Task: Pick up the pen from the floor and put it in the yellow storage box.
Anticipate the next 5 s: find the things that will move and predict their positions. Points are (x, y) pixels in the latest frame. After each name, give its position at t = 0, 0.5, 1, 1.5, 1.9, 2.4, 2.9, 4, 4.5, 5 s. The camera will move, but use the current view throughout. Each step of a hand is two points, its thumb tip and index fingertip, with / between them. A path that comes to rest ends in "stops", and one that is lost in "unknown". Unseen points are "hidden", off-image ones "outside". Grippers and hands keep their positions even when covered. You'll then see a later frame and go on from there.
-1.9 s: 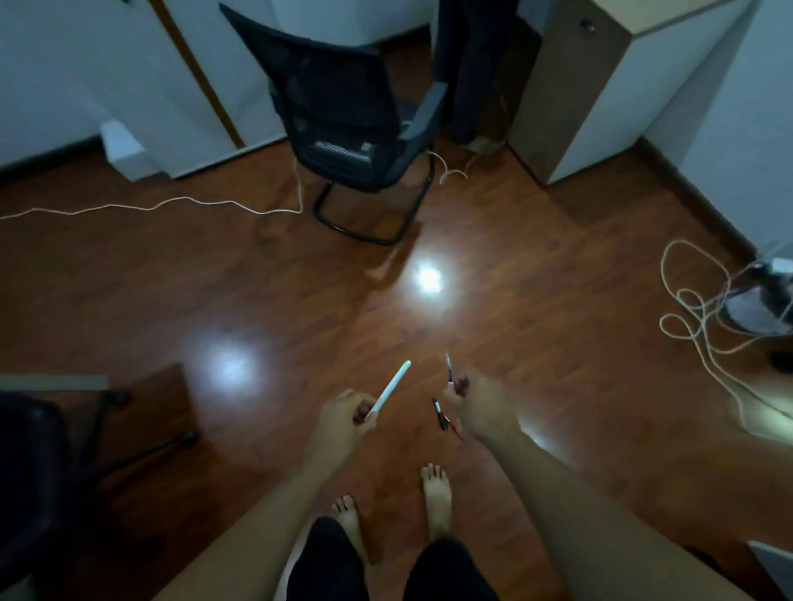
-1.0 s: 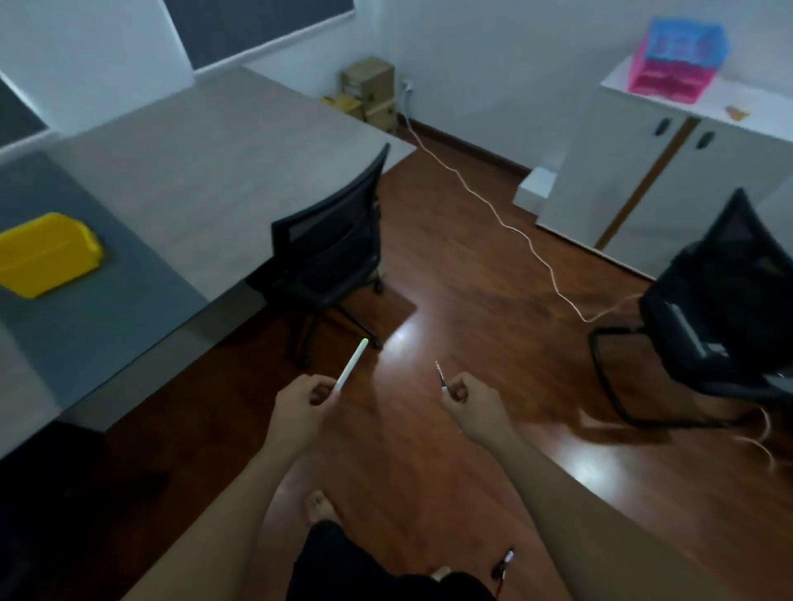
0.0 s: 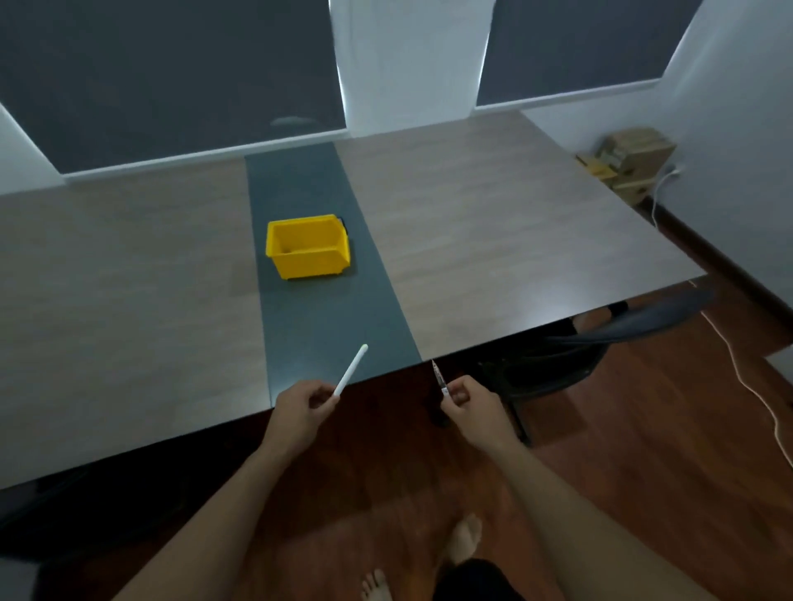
white pen: (349, 372) (299, 296) (281, 263) (283, 231) (293, 241) (292, 252) hidden hidden hidden hidden
slim clear pen: (441, 380) (391, 272) (353, 240) (327, 218) (318, 230) (311, 242) hidden hidden hidden hidden
left hand: (337, 401)/(336, 399) (291, 325)/(291, 321) (271, 285)/(272, 281) (266, 239)/(268, 239) (278, 244)/(281, 245) (284, 248)/(287, 246) (309, 242)/(313, 243) (468, 397)/(476, 398) (610, 600)/outside outside
right hand: (445, 401)/(447, 401) (398, 288)/(400, 287) (362, 249)/(360, 248) (334, 220)/(336, 220) (324, 229)/(324, 230) (316, 240)/(314, 241) (350, 244)/(352, 245) (523, 474)/(520, 472) outside outside

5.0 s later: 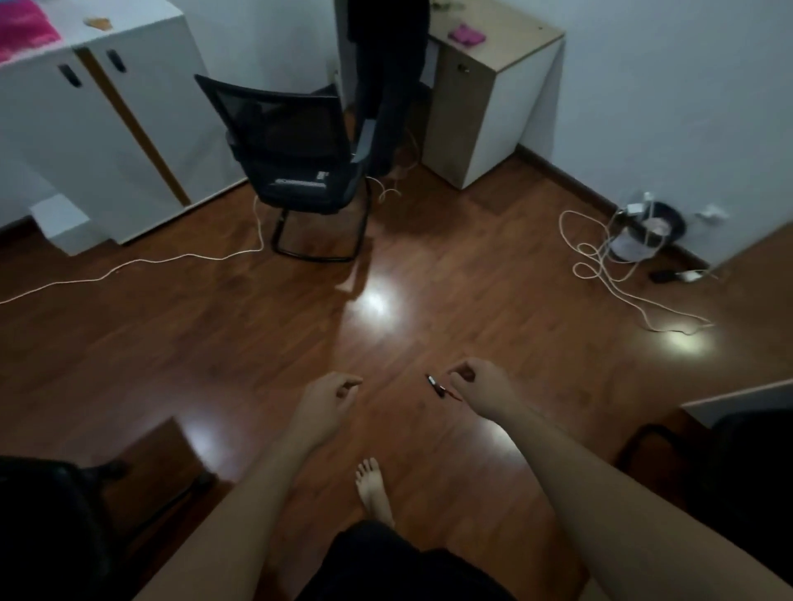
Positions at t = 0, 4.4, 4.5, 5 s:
black marker: (435, 385) (357, 414) (336, 457) outside
red pen: (450, 394) (340, 364) (318, 389) (198, 568)
left hand: (352, 392)/(359, 385) (364, 435)/(354, 453) (347, 479)/(335, 494) outside
right hand: (454, 378)/(452, 381) (373, 355)/(368, 347) (355, 379)/(349, 373) outside

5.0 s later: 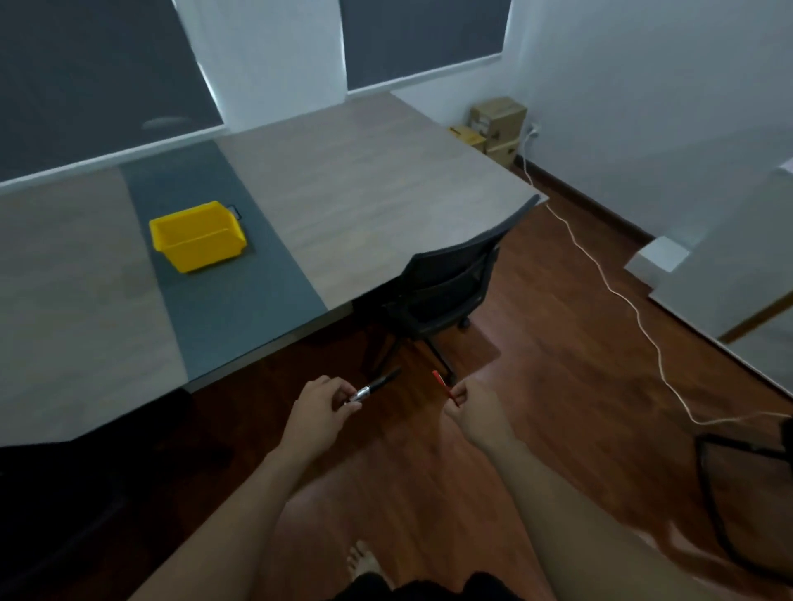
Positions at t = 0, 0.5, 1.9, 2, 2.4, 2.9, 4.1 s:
black marker: (374, 385) (261, 359) (148, 225) (150, 223) (161, 219) (185, 224) (186, 220)
red pen: (445, 387) (324, 333) (206, 222) (208, 216) (201, 203) (195, 211) (195, 214)
left hand: (362, 404)/(359, 398) (254, 381)/(250, 377) (140, 241)/(135, 239) (140, 237)/(137, 236) (147, 228)/(149, 228) (168, 228)/(171, 229) (161, 232)/(153, 238)
right hand: (446, 408)/(452, 402) (336, 350)/(340, 344) (225, 236)/(224, 232) (224, 230)/(225, 225) (216, 214)/(218, 211) (211, 217)/(207, 215) (236, 216)/(246, 232)

